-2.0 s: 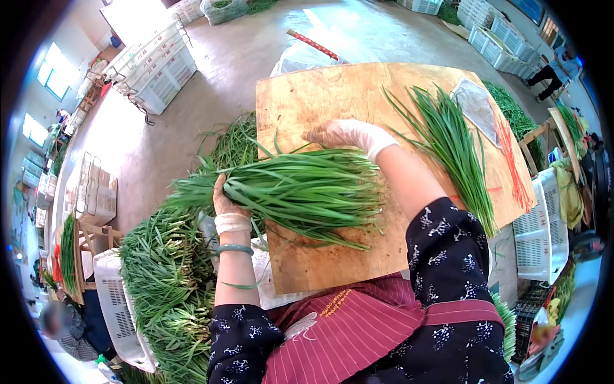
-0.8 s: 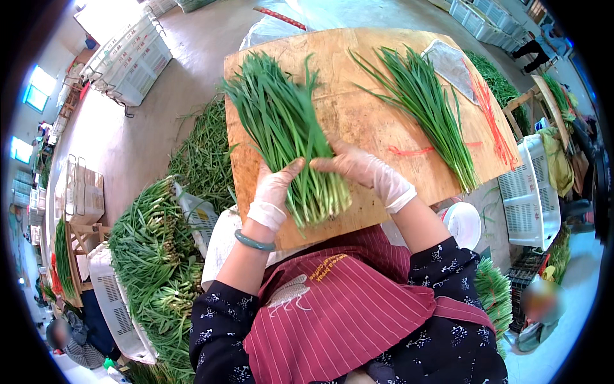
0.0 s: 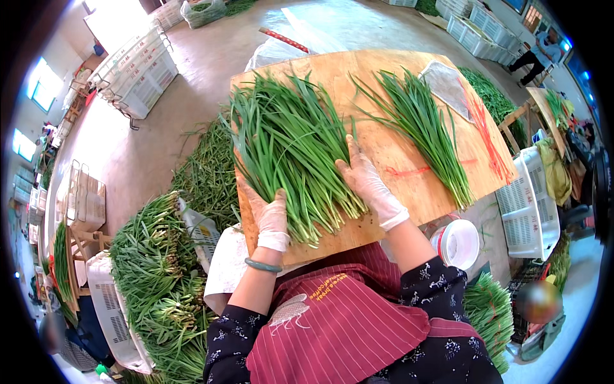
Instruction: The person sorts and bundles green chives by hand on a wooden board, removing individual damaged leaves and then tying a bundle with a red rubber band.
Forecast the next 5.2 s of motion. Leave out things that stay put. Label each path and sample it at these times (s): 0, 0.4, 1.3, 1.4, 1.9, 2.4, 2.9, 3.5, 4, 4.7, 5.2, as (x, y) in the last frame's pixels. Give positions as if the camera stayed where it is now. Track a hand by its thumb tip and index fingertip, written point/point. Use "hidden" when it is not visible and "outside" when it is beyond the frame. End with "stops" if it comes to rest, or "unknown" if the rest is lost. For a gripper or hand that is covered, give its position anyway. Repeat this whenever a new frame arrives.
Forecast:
bunch of green chives: (294, 156) (290, 156) (286, 149) (281, 149) (292, 136) (285, 155) (295, 156) (294, 156) (296, 155) (291, 158) (294, 151)
left hand: (280, 192)/(234, 177) (300, 191)/(245, 179) (296, 192)/(256, 171) (293, 193)/(252, 172) (300, 192)/(260, 171) (292, 190)/(240, 175) (275, 189)/(229, 180) (290, 193)/(236, 170) (301, 191)/(244, 162) (294, 190)/(240, 168) (309, 191)/(247, 165)
right hand: (331, 164)/(350, 133) (268, 148)/(267, 129) (294, 129)/(297, 130) (278, 121)/(286, 122) (260, 139)/(262, 146) (298, 138)/(316, 95) (346, 169)/(359, 142) (324, 201)/(327, 201) (318, 218)/(321, 209) (309, 160)/(317, 142) (312, 206)/(320, 198)

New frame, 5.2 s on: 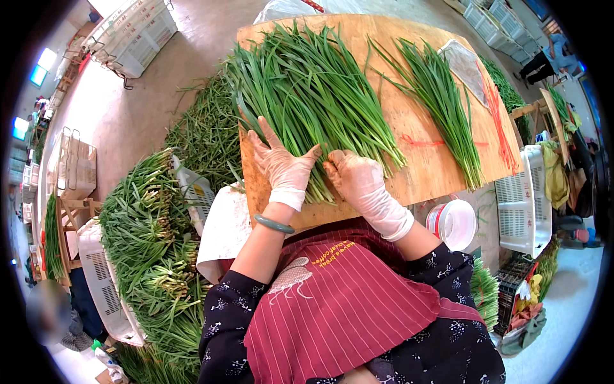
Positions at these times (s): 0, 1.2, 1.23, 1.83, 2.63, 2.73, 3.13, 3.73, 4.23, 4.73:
bunch of green chives: (309, 106) (303, 114) (307, 113) (299, 116) (296, 121) (294, 124) (296, 119) (297, 118) (301, 118) (283, 123)
right hand: (324, 166)/(333, 159) (303, 38)/(306, 6) (312, 35)/(318, 7) (325, 123)/(347, 88) (316, 133)/(333, 99) (326, 160)/(342, 133) (364, 232)/(379, 228) (356, 42)/(358, 48) (336, 109)/(342, 117) (278, 150)/(277, 139)

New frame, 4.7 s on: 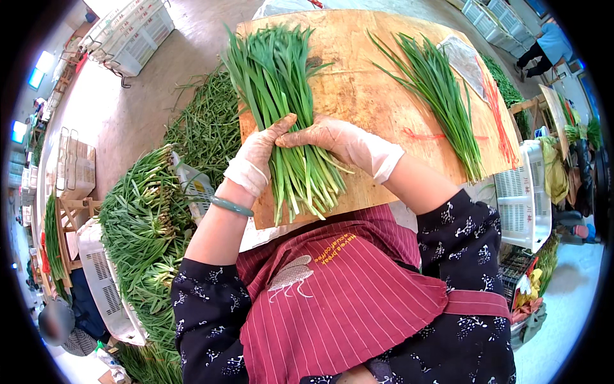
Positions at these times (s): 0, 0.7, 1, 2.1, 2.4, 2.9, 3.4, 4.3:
bunch of green chives: (286, 115) (279, 48) (289, 33) (428, 85) (435, 100) (437, 97) (435, 98) (458, 111)
left hand: (291, 115)/(295, 112) (278, 87)/(287, 73) (313, 85)/(302, 66) (437, 98)/(436, 95) (439, 114)/(440, 116) (439, 107)/(440, 117) (411, 136)/(409, 134) (436, 151)/(454, 138)
right hand: (281, 142)/(280, 132) (296, 119)/(310, 62) (297, 101)/(312, 55) (432, 120)/(446, 96) (436, 135)/(456, 116) (431, 145)/(452, 99) (425, 136)/(443, 101) (471, 171)/(477, 164)

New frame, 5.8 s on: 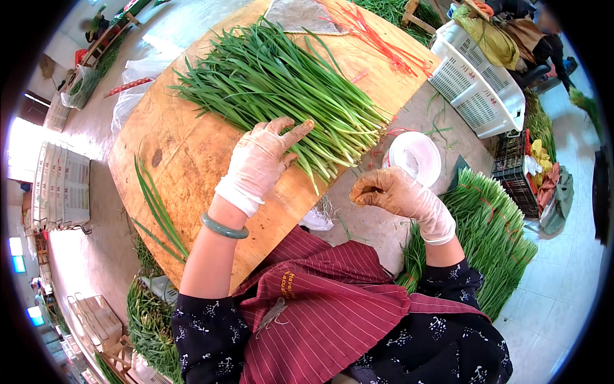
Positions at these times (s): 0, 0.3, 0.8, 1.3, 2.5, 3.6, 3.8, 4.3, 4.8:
bunch of green chives: (286, 94) (263, 91) stops
single chive stalk with leaves: (159, 211) (159, 211) (163, 220) (228, 122) hidden hidden hidden hidden hidden
left hand: (289, 155)/(309, 123) (239, 185)/(243, 157) (184, 238)/(178, 254) (181, 158)/(179, 147) (195, 371)/(180, 365) (224, 378)/(208, 376) (219, 378)/(209, 377) (209, 382)/(196, 383) (202, 381)/(200, 372)
right hand: (361, 201)/(357, 196) (372, 173)/(364, 163) (214, 285)/(218, 271) (288, 145)/(294, 145) (197, 326)/(194, 321) (207, 366)/(177, 353) (207, 369)/(180, 356) (210, 364)/(181, 365) (200, 379)/(175, 362)

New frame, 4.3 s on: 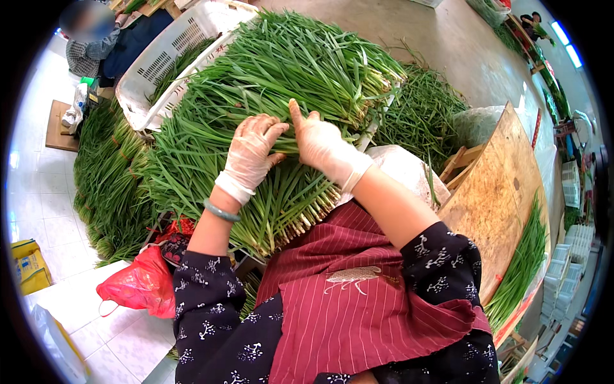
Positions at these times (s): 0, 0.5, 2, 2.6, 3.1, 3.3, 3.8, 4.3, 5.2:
bunch of green chives: (264, 125) (261, 116) (277, 99) (277, 111) (265, 109) (266, 106) (258, 111) (216, 60) (524, 103)
left hand: (281, 150)/(283, 129) (299, 147)/(309, 146) (306, 147)/(295, 136) (301, 135)/(312, 137) (269, 104)/(311, 114) (276, 103)/(316, 117) (276, 114)/(309, 129) (187, 42)/(289, 15) (531, 114)/(533, 120)
right hand: (306, 156)/(299, 100) (297, 140)/(301, 89) (307, 135)/(319, 98) (310, 142)/(320, 110) (292, 144)/(307, 93) (300, 146)/(314, 97) (296, 147)/(304, 107) (284, 62)/(249, 16) (521, 205)/(550, 175)

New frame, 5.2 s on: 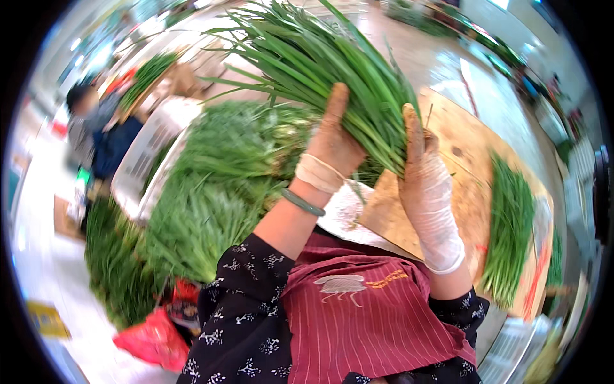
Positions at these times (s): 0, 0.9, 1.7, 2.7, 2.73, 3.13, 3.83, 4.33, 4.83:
bunch of green chives: (331, 82) (411, 159) (480, 116) (486, 99) (484, 96) (462, 82) (438, 87) (425, 102) (411, 105)
grey cloth: (542, 226) (542, 226) (542, 226) (542, 226) (542, 226) (542, 226) (545, 215) (535, 210) (563, 215)
left hand: (332, 86)/(365, 84) (389, 132)/(400, 142) (499, 118)/(488, 76) (495, 129)/(487, 97) (493, 129)/(487, 97) (476, 102)/(479, 84) (446, 92)/(445, 70) (429, 76)/(423, 67) (415, 75)/(402, 63)
right hand: (411, 160)/(408, 113) (448, 143)/(445, 159) (478, 124)/(491, 97) (454, 128)/(463, 95) (455, 127)/(462, 95) (436, 109)/(447, 87) (549, 207)/(549, 204) (542, 221)/(541, 224) (579, 219)/(580, 217)

